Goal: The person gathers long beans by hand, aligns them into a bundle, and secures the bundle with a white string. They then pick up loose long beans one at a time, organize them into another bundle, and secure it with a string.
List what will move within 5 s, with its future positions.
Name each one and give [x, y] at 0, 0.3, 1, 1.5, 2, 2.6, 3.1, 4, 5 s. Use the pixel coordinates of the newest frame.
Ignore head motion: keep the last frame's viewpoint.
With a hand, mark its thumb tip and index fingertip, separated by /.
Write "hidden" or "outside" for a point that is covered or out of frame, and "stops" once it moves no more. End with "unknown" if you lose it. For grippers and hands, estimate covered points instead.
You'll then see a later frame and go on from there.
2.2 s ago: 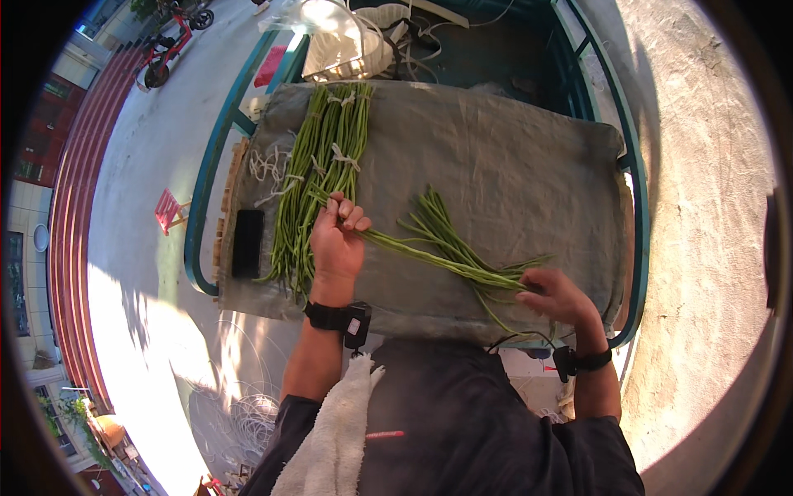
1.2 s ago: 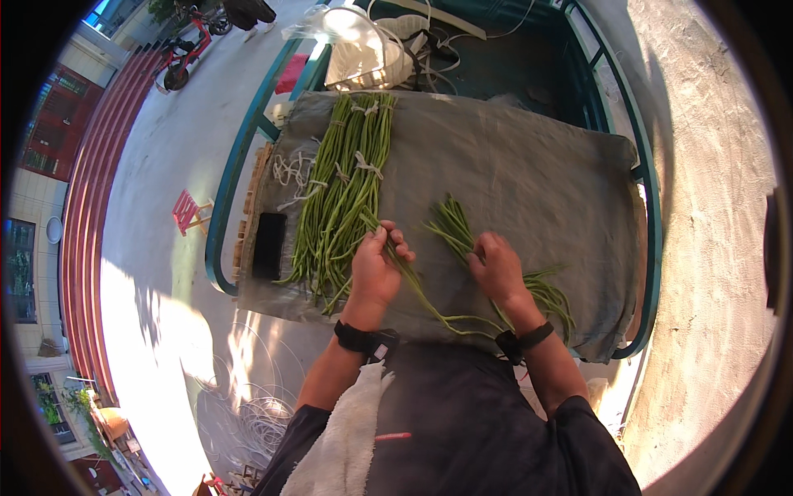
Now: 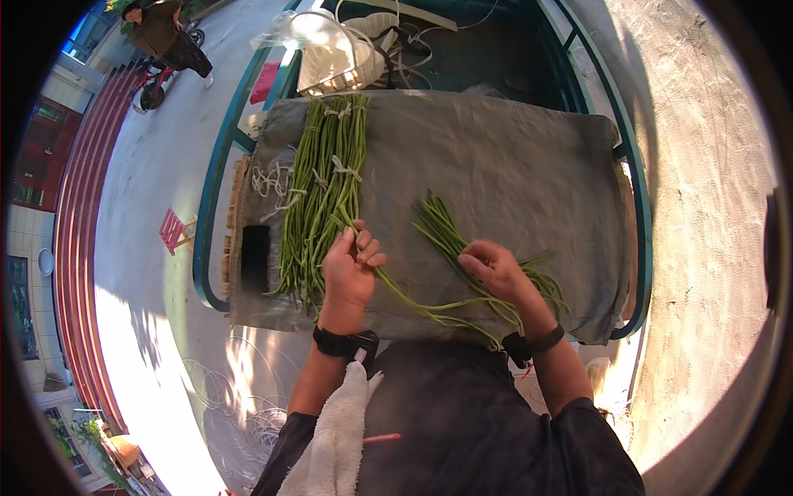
untied bunch of green long beans: [389, 284] [391, 281] [404, 274] [407, 253] [406, 255] [403, 253] [389, 273] [391, 285] [412, 266]
left hand: [348, 225]/[359, 221] [358, 226]/[367, 222] [379, 221]/[389, 216] [385, 226]/[396, 217] [388, 223]/[395, 216] [388, 223]/[393, 215] [363, 229]/[370, 219] [366, 236]/[373, 221] [397, 234]/[404, 226]
right hand: [463, 262]/[467, 262] [462, 240]/[469, 235] [462, 215]/[463, 217] [419, 249]/[420, 254] [418, 250]/[420, 253] [410, 255]/[419, 250] [431, 311]/[432, 296] [460, 259]/[469, 249] [426, 264]/[432, 252]

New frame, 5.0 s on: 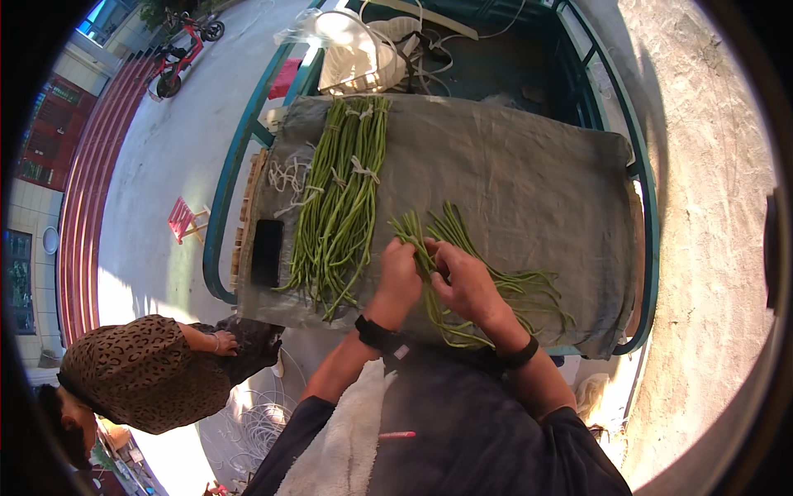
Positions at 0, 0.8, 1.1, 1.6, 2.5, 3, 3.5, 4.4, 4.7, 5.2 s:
untied bunch of green long beans: [426, 269] [425, 259] [424, 256] [418, 266] [415, 275] [416, 276] [421, 273] [421, 263] [415, 270] [410, 278]
left hand: [413, 237]/[420, 229] [406, 227]/[411, 219] [404, 226]/[411, 219] [399, 227]/[407, 219] [397, 232]/[404, 223] [399, 234]/[407, 224] [405, 232]/[412, 225] [412, 234]/[419, 229] [398, 234]/[405, 226] [389, 231]/[400, 221]
right hand: [440, 268]/[447, 257] [436, 277]/[448, 273] [432, 270]/[446, 272] [427, 278]/[439, 276] [474, 256]/[480, 250] [469, 249]/[474, 243] [469, 228]/[478, 226] [427, 264]/[436, 264] [432, 267]/[435, 261] [467, 247]/[472, 242]

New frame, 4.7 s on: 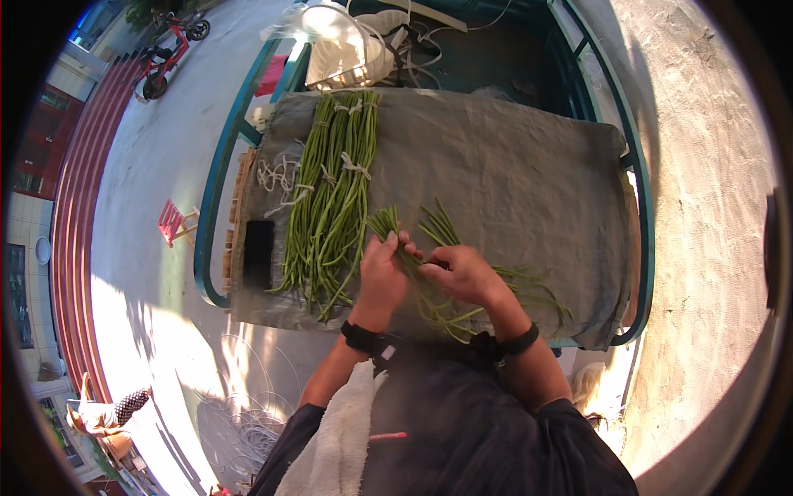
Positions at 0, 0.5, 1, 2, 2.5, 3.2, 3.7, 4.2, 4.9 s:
untied bunch of green long beans: [410, 267] [406, 275] [407, 270] [396, 267] [377, 283] [392, 269] [401, 263] [401, 257] [384, 262]
left hand: [391, 230]/[398, 222] [383, 228]/[393, 218] [386, 230]/[393, 222] [365, 224]/[372, 216] [356, 229]/[371, 219] [375, 225]/[385, 214] [387, 222]/[397, 211] [392, 225]/[403, 213] [346, 213]/[354, 203]
right hand: [427, 263]/[430, 257] [462, 241]/[466, 236] [445, 232]/[454, 224] [437, 305]/[440, 298] [482, 245]/[485, 243] [464, 246]/[468, 239] [443, 232]/[452, 226] [414, 252]/[421, 245] [464, 294]/[469, 284]

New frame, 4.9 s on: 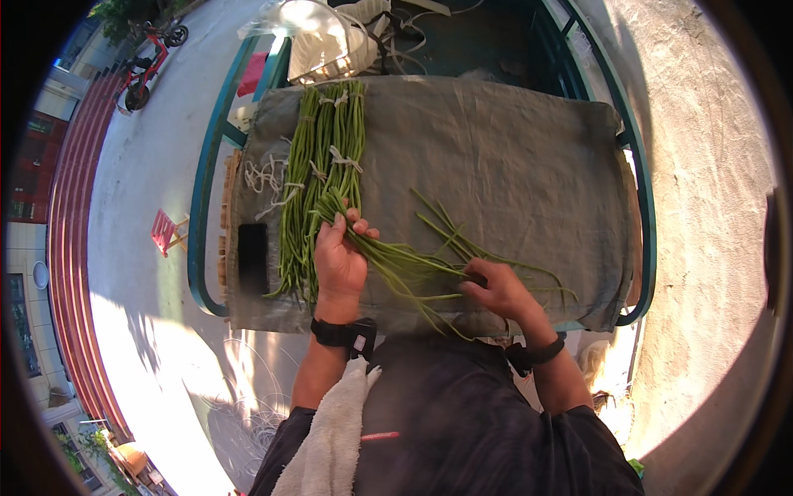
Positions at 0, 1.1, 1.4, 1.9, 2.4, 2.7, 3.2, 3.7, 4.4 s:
untied bunch of green long beans: [382, 257] [371, 265] [380, 258] [382, 246] [381, 252] [360, 260] [365, 259] [380, 245] [383, 239]
left hand: [338, 210]/[346, 198] [342, 218]/[353, 204] [360, 214]/[366, 199] [364, 209]/[376, 202] [343, 204]/[353, 198] [311, 202]/[326, 193] [330, 201]/[345, 191] [354, 198]/[368, 188] [363, 197]/[380, 188]
right hand: [466, 284]/[470, 273] [459, 234]/[465, 231] [434, 228]/[444, 216] [389, 248]/[397, 236] [407, 274]/[414, 262] [457, 282]/[468, 288] [451, 240]/[455, 236] [420, 214]/[432, 213] [391, 228]/[400, 223]

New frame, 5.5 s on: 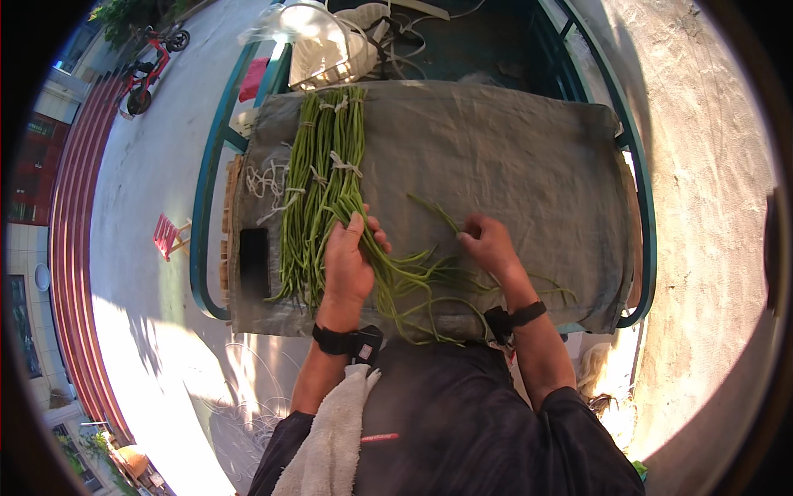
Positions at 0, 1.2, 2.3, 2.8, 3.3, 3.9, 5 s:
untied bunch of green long beans: [383, 265] [388, 262] [393, 267] [391, 250] [391, 250] [401, 256] [442, 252]
left hand: [354, 210]/[366, 204] [366, 217]/[377, 211] [373, 214]/[385, 209] [375, 213]/[383, 208] [375, 210]/[388, 210] [401, 223]/[401, 207] [441, 239]/[432, 186]
right hand: [462, 234]/[469, 227] [417, 277]/[425, 266] [457, 229]/[468, 227] [401, 250]/[414, 246] [399, 252]/[403, 238] [414, 231]/[425, 217] [431, 219]/[430, 209]

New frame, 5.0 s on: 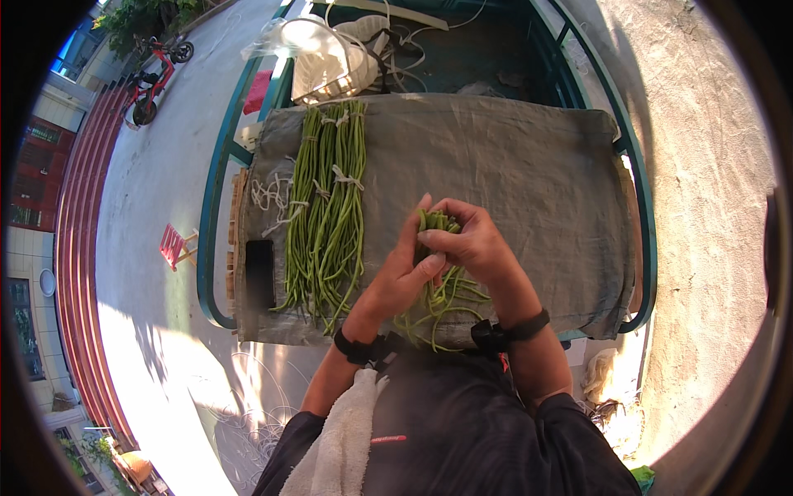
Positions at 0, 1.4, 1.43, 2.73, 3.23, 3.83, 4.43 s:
untied bunch of green long beans: [439, 263] [436, 260] [437, 260] [404, 238] [417, 232] [441, 267] [428, 272]
left hand: [438, 250]/[428, 199] [440, 260]/[433, 212] [442, 261]/[436, 218] [402, 181]/[421, 191] [315, 161]/[348, 172] [387, 220]/[398, 236] [380, 230]/[388, 245]
right hand: [428, 231]/[426, 221] [426, 230]/[433, 226] [426, 230]/[434, 225] [437, 283]/[401, 224] [495, 280]/[483, 250] [530, 287]/[523, 264] [445, 227]/[438, 209]

